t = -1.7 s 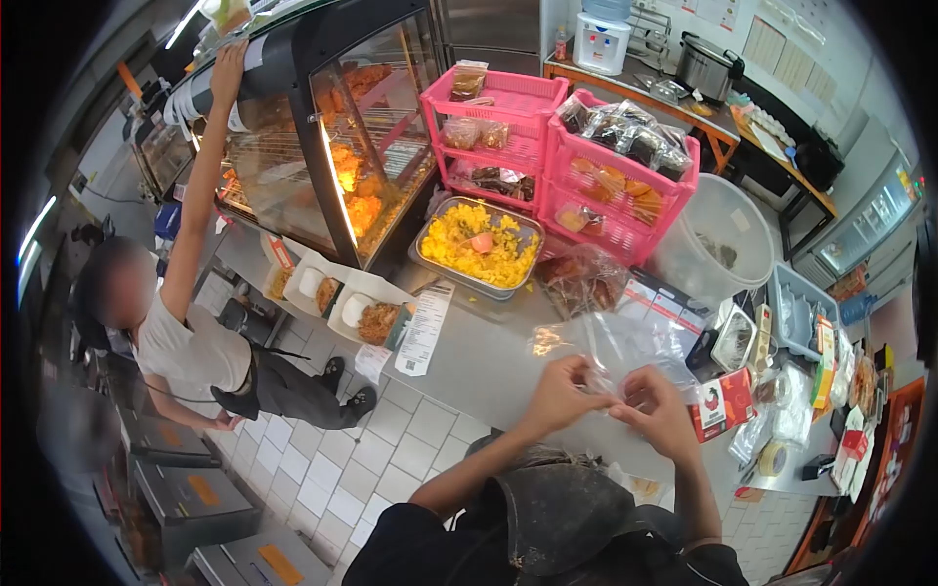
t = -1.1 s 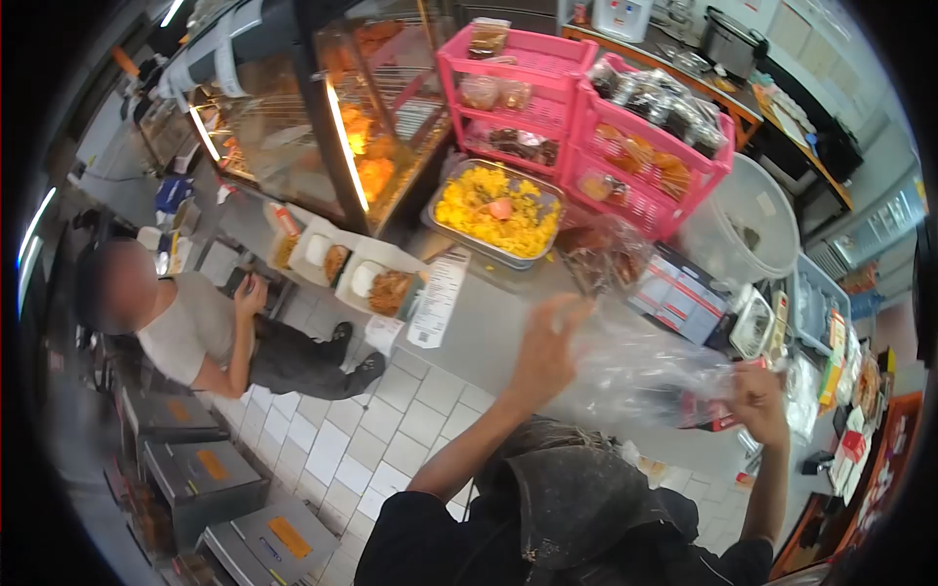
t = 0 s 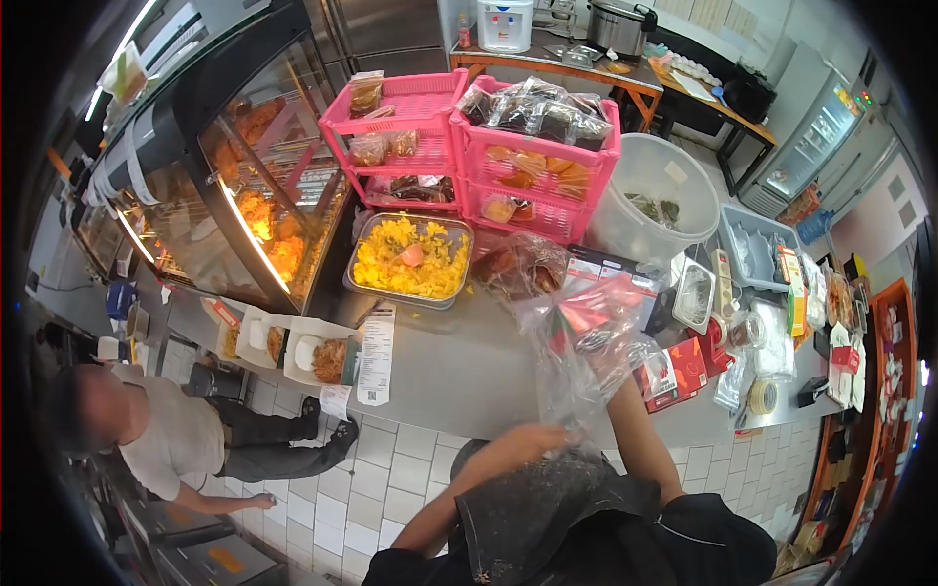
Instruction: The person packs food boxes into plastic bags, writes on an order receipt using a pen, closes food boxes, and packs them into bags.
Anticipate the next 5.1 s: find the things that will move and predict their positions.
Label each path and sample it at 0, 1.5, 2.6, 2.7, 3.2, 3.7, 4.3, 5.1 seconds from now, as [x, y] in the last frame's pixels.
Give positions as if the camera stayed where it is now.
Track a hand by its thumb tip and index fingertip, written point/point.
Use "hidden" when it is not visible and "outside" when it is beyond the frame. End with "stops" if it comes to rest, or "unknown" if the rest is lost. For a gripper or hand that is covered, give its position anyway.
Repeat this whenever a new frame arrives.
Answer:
clear plastic bag: [583, 349] [516, 386] [512, 386] [517, 383] [625, 356] stops
red closed food box: [601, 315] [550, 394] hidden hidden hidden hidden hidden hidden
red closed food box: [674, 374] [674, 374] [524, 400] [541, 393] [642, 367] stops
small thin plastic piece: hidden hidden hidden hidden [756, 249] [743, 246] [756, 250] [795, 265]
left hand: [564, 450]/[588, 426] [485, 396]/[487, 348] [492, 377]/[492, 337] [483, 375]/[479, 333] [626, 331]/[608, 309] [732, 327]/[723, 312] [757, 256]/[759, 248] [737, 256]/[735, 256]
right hand: [603, 307]/[592, 298] [573, 420]/[569, 370] [533, 427]/[517, 368] [579, 423]/[571, 369] [771, 269]/[767, 263] [742, 255]/[746, 256] [747, 260]/[748, 261] [798, 268]/[797, 259]

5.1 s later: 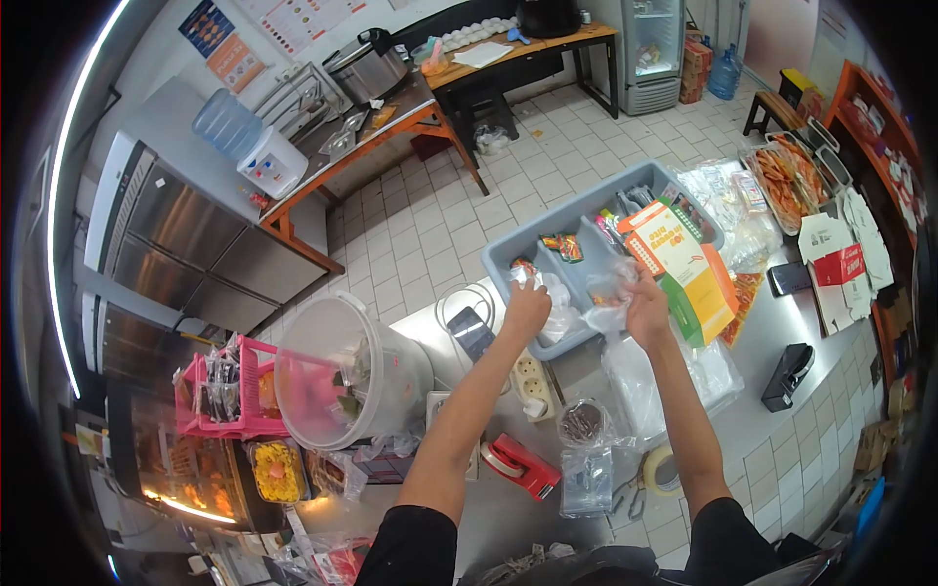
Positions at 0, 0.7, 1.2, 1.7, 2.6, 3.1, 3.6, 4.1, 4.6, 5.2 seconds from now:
clear plastic bag: [322, 560] [322, 560] [322, 560] [322, 560] [328, 570] [295, 581] [306, 581] [341, 568] [305, 572] [371, 566]
red closed food box: [343, 561] [343, 561] [343, 561] [343, 561] [344, 569] [307, 577] [315, 577] [340, 564] [300, 552] [376, 556]
small thin plastic piece: [611, 297] [548, 392] [530, 388] [402, 420] [321, 566] hidden hidden hidden hidden hidden
left hand: [541, 305]/[541, 305] [550, 285]/[550, 285] [462, 280]/[457, 285] [342, 428]/[355, 409] [280, 585]/[287, 574] outside/[255, 581] outside/[297, 576] outside [320, 565]/[331, 551] [358, 573]/[355, 564]
right hand: [629, 286]/[629, 260] [561, 392]/[567, 365] [564, 369]/[561, 368] [445, 398]/[446, 369] [338, 571]/[333, 567] outside/[310, 584] outside/[272, 563] [323, 572]/[329, 569] outside [345, 580]/[347, 575]

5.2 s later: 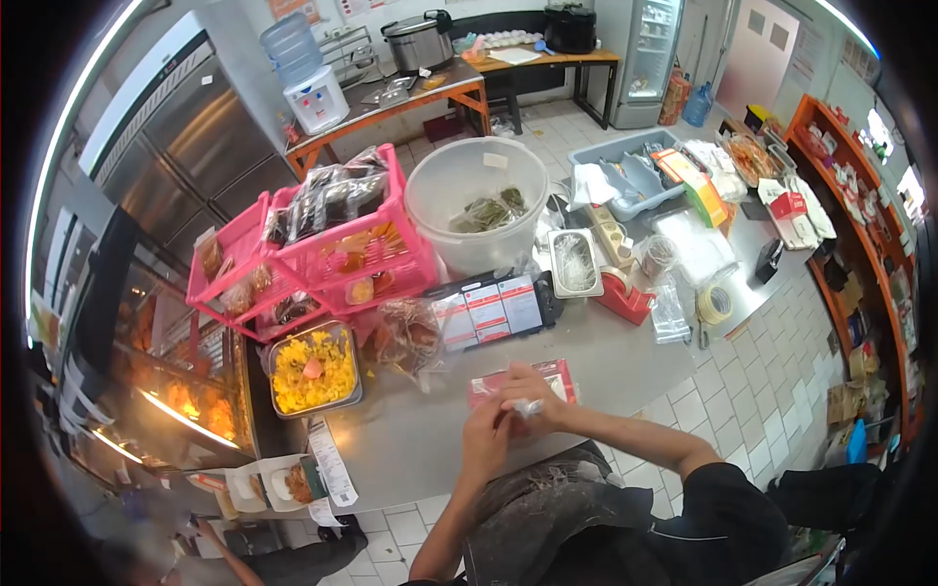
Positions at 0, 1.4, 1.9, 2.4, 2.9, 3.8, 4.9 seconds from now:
red closed food box: [522, 390] [529, 391] [509, 405] [507, 402] [505, 401] [506, 400] [522, 395]
long order receipt: [331, 463] [331, 463] [331, 463] [331, 463] [331, 463] [331, 463] [557, 434]
left hand: [509, 412]/[508, 395] [532, 415]/[530, 397] [523, 405]/[518, 390] [513, 420]/[509, 414] [515, 417]/[514, 408] [516, 426]/[512, 419] [557, 437]/[544, 428]
right hand: [504, 417]/[504, 409] [557, 342]/[560, 343] [547, 417]/[546, 413] [534, 406]/[530, 400] [532, 400]/[529, 396] [555, 418]/[558, 409] [584, 370]/[579, 366]

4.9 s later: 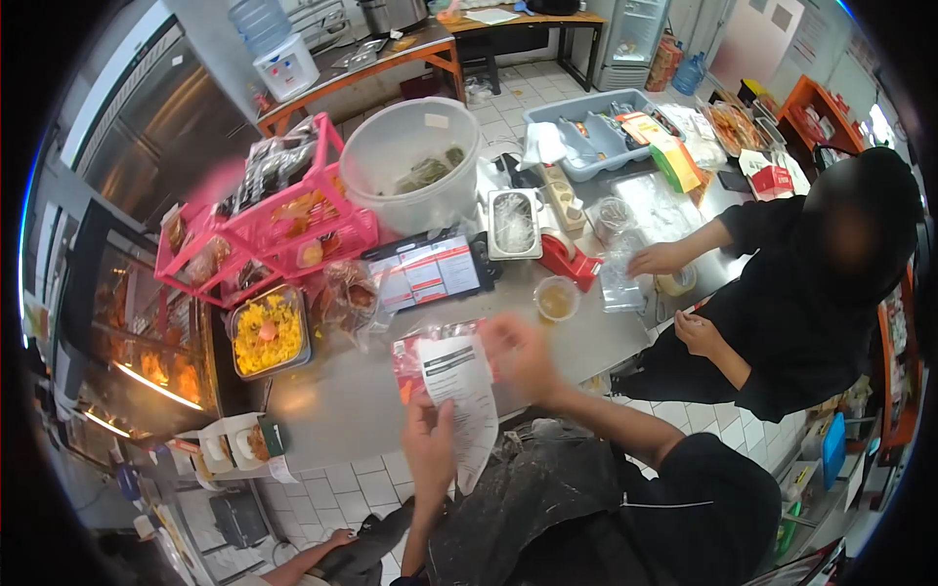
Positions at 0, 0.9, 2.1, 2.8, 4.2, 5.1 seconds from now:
clear plastic bag: [432, 359] [432, 359] [432, 359] [524, 308] hidden hidden
red closed food box: [437, 360] [437, 360] [437, 360] [502, 324] hidden hidden
long order receipt: [460, 403] [598, 331] [428, 415] [540, 287] hidden hidden
order receipt: [281, 469] [281, 469] [281, 469] hidden [274, 478] [329, 423]
open box of chicken and rice: [252, 441] [252, 441] [252, 441] [252, 441] [251, 441] [432, 374]
open box of chicken and rice: [218, 448] [218, 448] [218, 448] [218, 448] [218, 448] [356, 408]
left hand: [451, 406]/[442, 396] [587, 318]/[590, 319] [386, 408]/[395, 395] [435, 360]/[469, 340] [255, 474]/[248, 470] [312, 454]/[312, 435]
right hand: [484, 338]/[483, 334] [633, 339]/[634, 346] [489, 387]/[497, 374] [572, 253]/[559, 205] [260, 399]/[251, 395] [458, 377]/[470, 374]

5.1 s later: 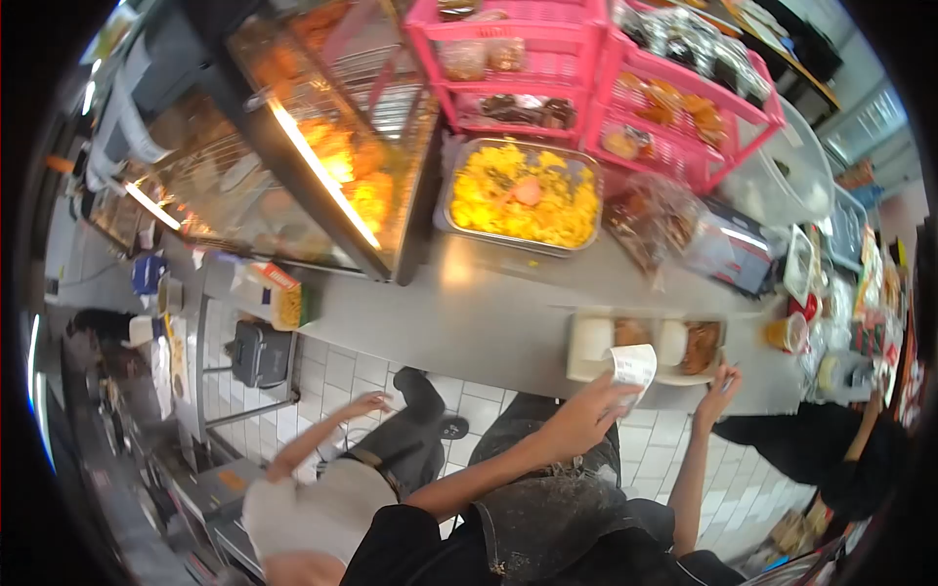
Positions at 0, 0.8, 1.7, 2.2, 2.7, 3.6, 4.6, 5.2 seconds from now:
order receipt: [633, 369] [534, 308] [536, 309] [536, 310] [536, 312] [546, 319] [556, 321] [556, 321]
open box of chicken and rice: [689, 347] [746, 348] stops
open box of chicken and rice: [608, 344] [684, 331] stops
ballpoint pen: hidden [568, 320] [579, 322] [568, 333] [581, 313] hidden [589, 315] [589, 315]
left hand: [619, 408]/[630, 384] [552, 352]/[523, 293] [549, 350]/[519, 292] [551, 350]/[519, 292] [555, 355]/[519, 292] [559, 339]/[525, 292] [621, 439]/[610, 429] [646, 379]/[639, 361]
right hand: [724, 368]/[726, 368] [551, 325]/[554, 326] [564, 326]/[567, 325] [548, 341]/[552, 337] [568, 331]/[575, 334] [824, 455]/[825, 434] [747, 140]/[738, 129] [788, 168]/[782, 163]

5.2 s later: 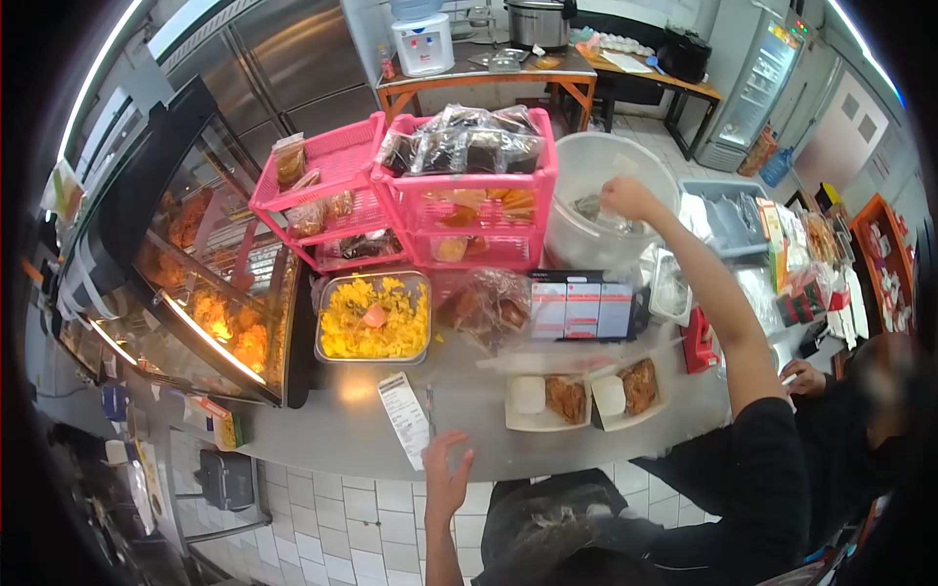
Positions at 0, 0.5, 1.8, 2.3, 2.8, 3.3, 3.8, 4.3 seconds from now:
green condiment packets: [608, 209] [611, 216] hidden hidden hidden hidden hidden [604, 395]
orange sauce sachets: hidden hidden hidden hidden [813, 242] [817, 233] [787, 178] [669, 367]
left hand: [473, 454]/[464, 440] [430, 497]/[421, 488] [706, 336]/[690, 307] [725, 323]/[715, 306] [721, 306]/[709, 292] [722, 310]/[712, 298] [719, 335]/[713, 321] [689, 441]/[673, 427]
right hand: [611, 202]/[605, 200] [590, 194]/[596, 193] [785, 230]/[790, 233] [808, 228]/[812, 234] [810, 240]/[810, 239] [819, 232]/[820, 233] [790, 171]/[781, 163] [678, 356]/[666, 344]

